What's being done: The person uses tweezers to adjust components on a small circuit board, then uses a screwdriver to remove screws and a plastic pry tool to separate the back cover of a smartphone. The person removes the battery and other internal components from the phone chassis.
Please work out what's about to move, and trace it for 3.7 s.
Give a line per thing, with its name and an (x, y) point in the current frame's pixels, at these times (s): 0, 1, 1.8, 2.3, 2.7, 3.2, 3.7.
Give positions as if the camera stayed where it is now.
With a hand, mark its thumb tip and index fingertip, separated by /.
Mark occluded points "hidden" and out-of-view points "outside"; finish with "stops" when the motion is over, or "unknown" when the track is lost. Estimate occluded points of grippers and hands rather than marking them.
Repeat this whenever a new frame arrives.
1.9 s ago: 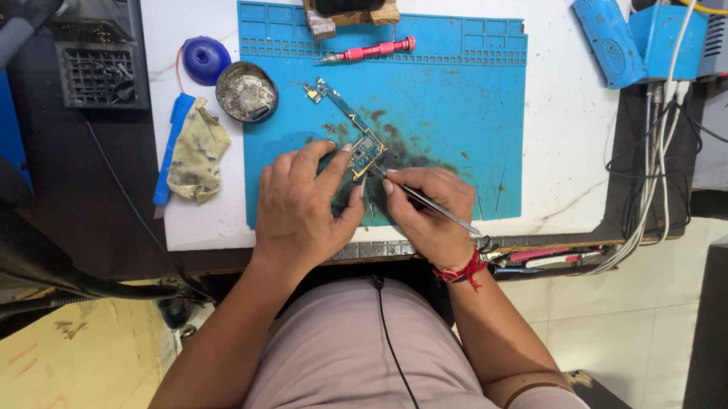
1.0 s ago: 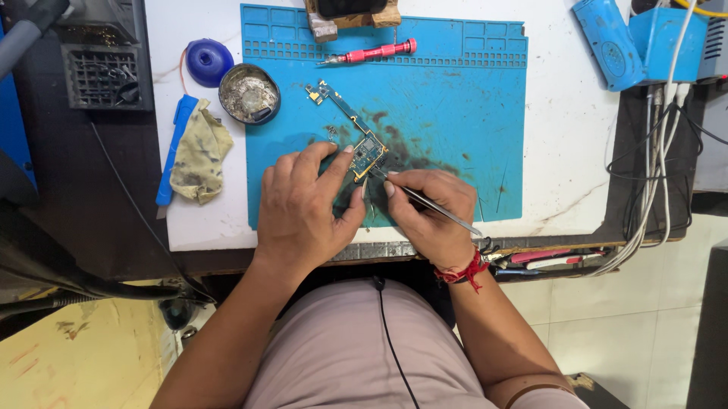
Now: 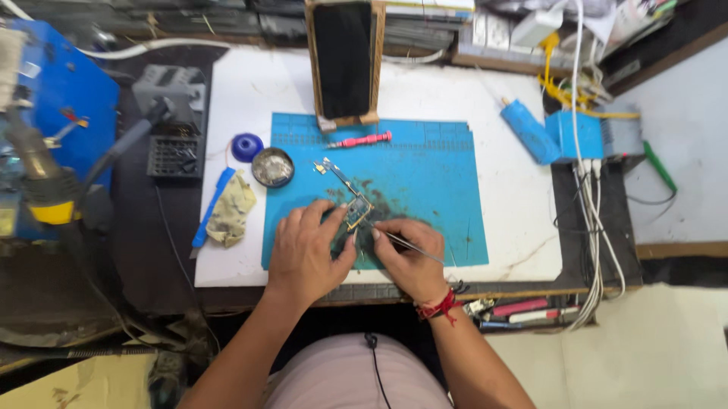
small L-shaped circuit board: (357, 206) (364, 195) (366, 186) stops
metal tweezers: (409, 245) (431, 233) (407, 217) stops
left hand: (350, 241)/(344, 207) (368, 238)/(348, 200) (361, 226)/(361, 205) stops
right hand: (378, 231)/(381, 224) (408, 225)/(413, 211) (385, 224)/(386, 213) stops

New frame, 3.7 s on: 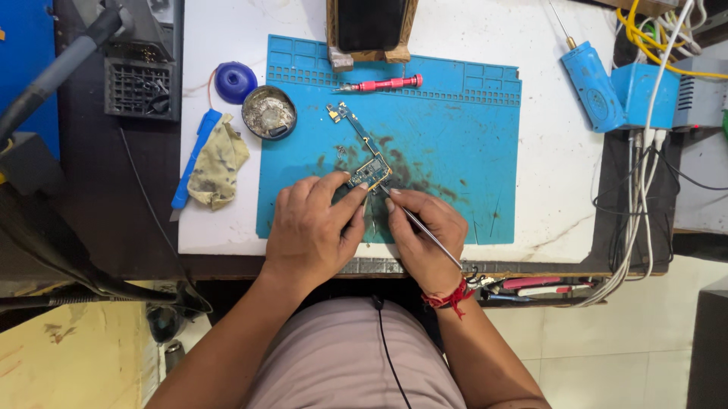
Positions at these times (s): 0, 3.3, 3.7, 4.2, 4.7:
metal tweezers: (421, 227) (483, 122) stops
left hand: (360, 213)/(363, 187) (372, 218)/(372, 166) (374, 213)/(377, 174) (374, 214)/(376, 182) (374, 216)/(376, 182)

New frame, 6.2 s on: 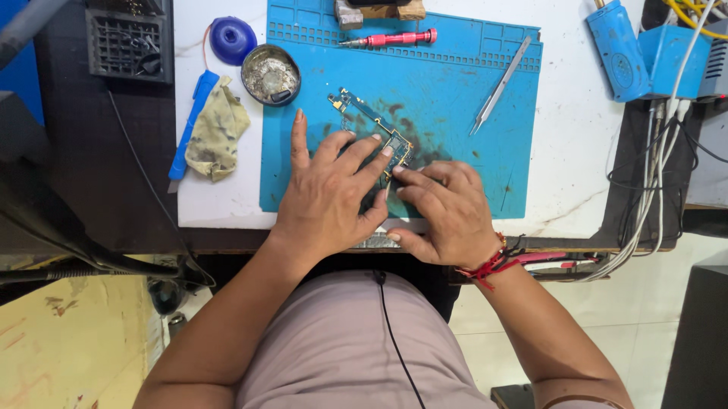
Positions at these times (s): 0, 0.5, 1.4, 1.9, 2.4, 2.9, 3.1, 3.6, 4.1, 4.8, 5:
small L-shaped circuit board: (390, 140) (390, 138) (377, 120) (368, 110) stops
smartphone chassis: hidden hidden outside (559, 140) (385, 200) (385, 208) (387, 212) (378, 206) (404, 226) (395, 233) (389, 224)
lime green phone back cover with black inside: hidden hidden outside (562, 138) (389, 201) (391, 209) (392, 213) (383, 208) (407, 230) (398, 237) (396, 228)
yellow rubber band: hidden hidden hidden (548, 161) (374, 223) (377, 229) (386, 232) (378, 228) (408, 245) (573, 107) (481, 92)
left hand: (384, 195)/(387, 150) (383, 195)/(386, 150) (375, 164)/(373, 130) (390, 205)/(403, 167) (340, 185)/(401, 190) (356, 204)/(410, 203) (365, 211)/(412, 202) (360, 207)/(402, 194) (389, 234)/(417, 201) (374, 220)/(418, 235) (375, 216)/(414, 216)
right hand: (385, 225)/(405, 185) (389, 218)/(405, 189) outside/(695, 155) (546, 200)/(534, 182) (386, 247)/(402, 227) (387, 241)/(388, 229) (392, 241)/(401, 242) (390, 234)/(390, 230) (442, 242)/(457, 231) (576, 126)/(587, 106) (533, 115)/(540, 104)

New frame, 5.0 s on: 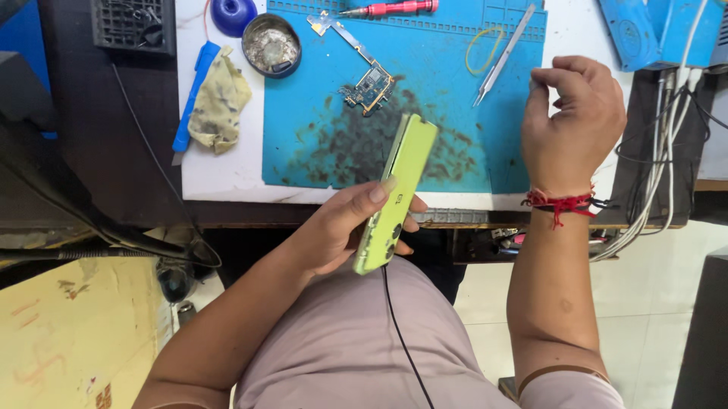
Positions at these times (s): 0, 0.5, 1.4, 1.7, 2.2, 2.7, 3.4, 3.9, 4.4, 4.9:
red precision screwdriver: (390, 9) (390, 9) hidden hidden hidden hidden hidden hidden hidden (451, 37)
smartphone chassis: (392, 194) (397, 203) (388, 173) (397, 183) (423, 147) (421, 149) (421, 146) (418, 154) stops
lime green phone back cover with black inside: (399, 195) (412, 200) (533, 115) (567, 24) stops
left hand: (378, 183)/(418, 188) (400, 203)/(420, 192) (350, 157)/(405, 153) (346, 145)/(421, 168) (374, 159)/(362, 117) (391, 187)/(379, 111) (392, 188)/(382, 141) (389, 192)/(381, 146) (392, 190)/(378, 118) (394, 187)/(375, 111)
right hand: (539, 82)/(546, 69) (417, 178)/(423, 117) (574, 111)/(604, 79) (514, 130)/(530, 97) (485, 147)/(491, 128) (421, 170)/(438, 131) (432, 169)/(448, 145) (438, 147)/(459, 117) unknown

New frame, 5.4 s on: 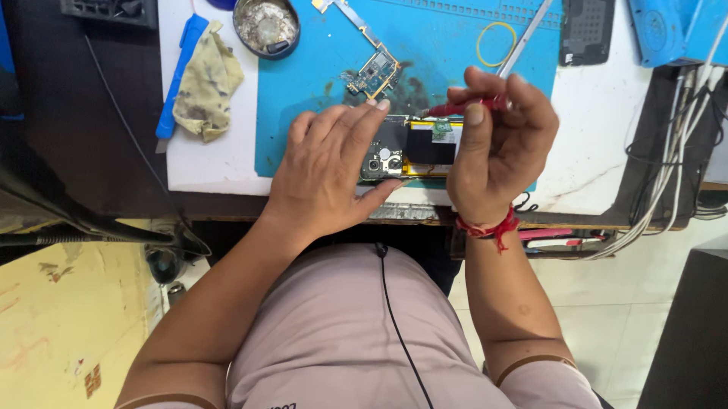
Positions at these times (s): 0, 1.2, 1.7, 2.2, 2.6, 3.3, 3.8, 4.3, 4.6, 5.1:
red precision screwdriver: (461, 108) (433, 103) (428, 98) (429, 100) (430, 100) (425, 103) (447, 101) (456, 143) (447, 146) (430, 161)
left hand: (396, 183)/(379, 101) (399, 186)/(373, 80) (401, 184)/(377, 91) (401, 185)/(378, 91) (401, 185)/(377, 91) (400, 186)/(377, 91) (401, 186)/(378, 92) (390, 173)/(382, 134) (396, 185)/(383, 108) (397, 184)/(385, 106)
right hand: (478, 108)/(518, 76) (434, 106)/(437, 76) (439, 101)/(440, 68) (442, 101)/(444, 68) (434, 106)/(443, 74) (433, 108)/(440, 79) (462, 99)/(495, 59) (473, 150)/(509, 125) (459, 157)/(492, 134) (429, 164)/(455, 157)

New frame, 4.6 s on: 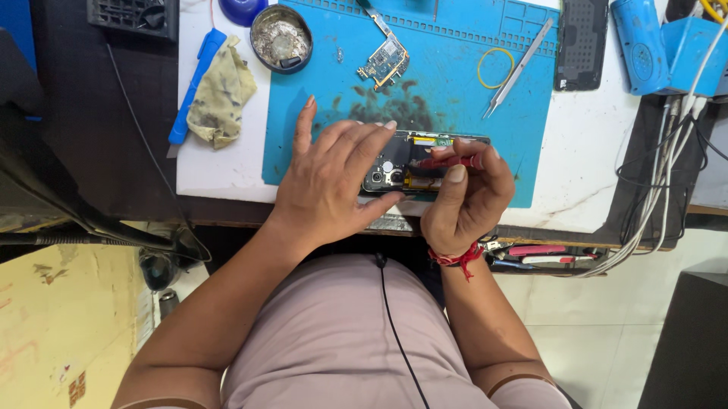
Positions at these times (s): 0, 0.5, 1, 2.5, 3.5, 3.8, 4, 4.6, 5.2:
red precision screwdriver: (448, 162) (432, 176) (425, 159) (432, 151) (445, 177) (416, 206) (482, 191) (453, 159) (451, 163)
left hand: (397, 198)/(388, 124) (398, 197)/(390, 122) (395, 199)/(389, 122) (398, 198)/(390, 122) (396, 198)/(394, 123) (392, 205)/(403, 149) (400, 197)/(393, 150) (402, 198)/(392, 150) (404, 199)/(391, 139)
right hand: (459, 173)/(492, 152) (431, 179)/(457, 173) (433, 164)/(438, 145) (452, 160)/(477, 130) (423, 183)/(430, 156) (414, 204)/(403, 185) (457, 181)/(456, 170) (440, 154)/(444, 135) (442, 147)/(448, 135)

